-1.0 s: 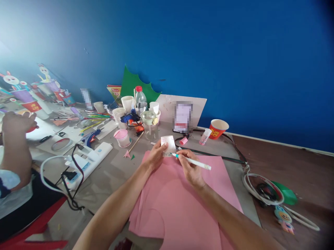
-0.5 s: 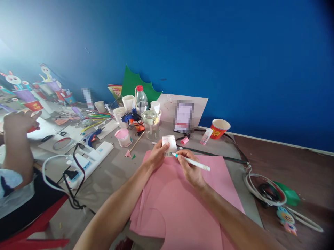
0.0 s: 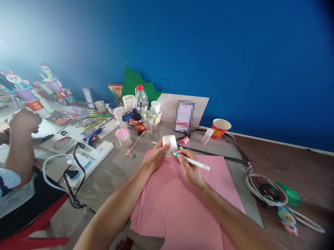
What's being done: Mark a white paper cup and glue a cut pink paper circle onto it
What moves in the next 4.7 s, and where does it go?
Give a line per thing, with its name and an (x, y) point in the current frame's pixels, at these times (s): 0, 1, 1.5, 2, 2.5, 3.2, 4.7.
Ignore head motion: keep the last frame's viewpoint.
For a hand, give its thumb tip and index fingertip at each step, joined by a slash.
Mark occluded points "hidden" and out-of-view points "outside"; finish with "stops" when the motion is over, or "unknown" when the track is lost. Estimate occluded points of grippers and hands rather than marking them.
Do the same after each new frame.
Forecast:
white marker with teal band: (192, 161) (196, 160) (199, 157) (196, 159) (194, 160) (195, 159) (198, 158)
right hand: (179, 154)/(177, 156) (183, 152)/(180, 154) (186, 150)/(183, 152) (182, 152)/(180, 155) (181, 154)/(179, 156) (181, 154)/(180, 156) (184, 152)/(182, 154)

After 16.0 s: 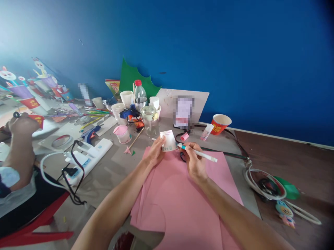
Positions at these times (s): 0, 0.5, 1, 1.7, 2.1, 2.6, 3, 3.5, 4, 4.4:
right hand: (187, 145)/(185, 147) (185, 147)/(183, 149) (184, 147)/(182, 149) (183, 147)/(182, 149) (184, 147)/(182, 150) (184, 148)/(182, 152) (186, 146)/(184, 149) (186, 146)/(185, 151) (188, 146)/(186, 150) (200, 140)/(192, 138)

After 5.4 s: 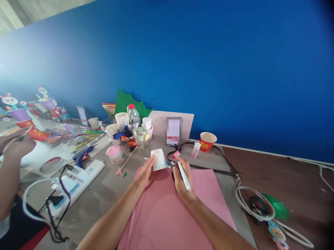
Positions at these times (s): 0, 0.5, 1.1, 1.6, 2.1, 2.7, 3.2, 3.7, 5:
white paper cup: (159, 159) (159, 161) (156, 157) (152, 152) (158, 150) stops
white marker with teal band: (183, 175) (178, 175) (182, 173) (181, 173) (179, 173) (182, 169) (179, 169) (178, 174) (182, 175)
left hand: (155, 155)/(159, 154) (158, 156)/(160, 152) (156, 157)/(154, 151) (154, 155)/(147, 147) (153, 158)/(147, 149) (156, 159)/(158, 160) (161, 163)/(164, 163) (166, 164)/(167, 164) (164, 166)/(170, 165)
right hand: (174, 167)/(174, 158) (173, 166)/(173, 155) (176, 166)/(177, 155) (174, 167)/(176, 156) (173, 168)/(175, 157) (179, 165)/(179, 154) (177, 167)/(174, 157) (173, 168)/(173, 159) (172, 169)/(171, 170)

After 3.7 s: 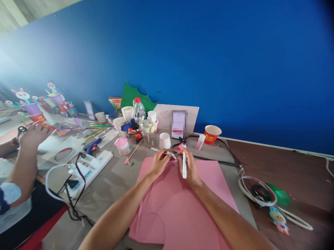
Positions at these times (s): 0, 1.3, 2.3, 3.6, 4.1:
white marker with teal band: (184, 163) (188, 163) (186, 164) hidden (184, 153)
small white marker cap: (171, 154) (171, 155) (172, 153) hidden (188, 144)
left hand: (172, 154)/(174, 153) (170, 156)/(176, 155) (173, 154)/(173, 151) (174, 160)/(176, 151) (165, 159)/(172, 156)
right hand: (179, 157)/(179, 149) (178, 158)/(177, 159) (178, 158)/(177, 158) unknown

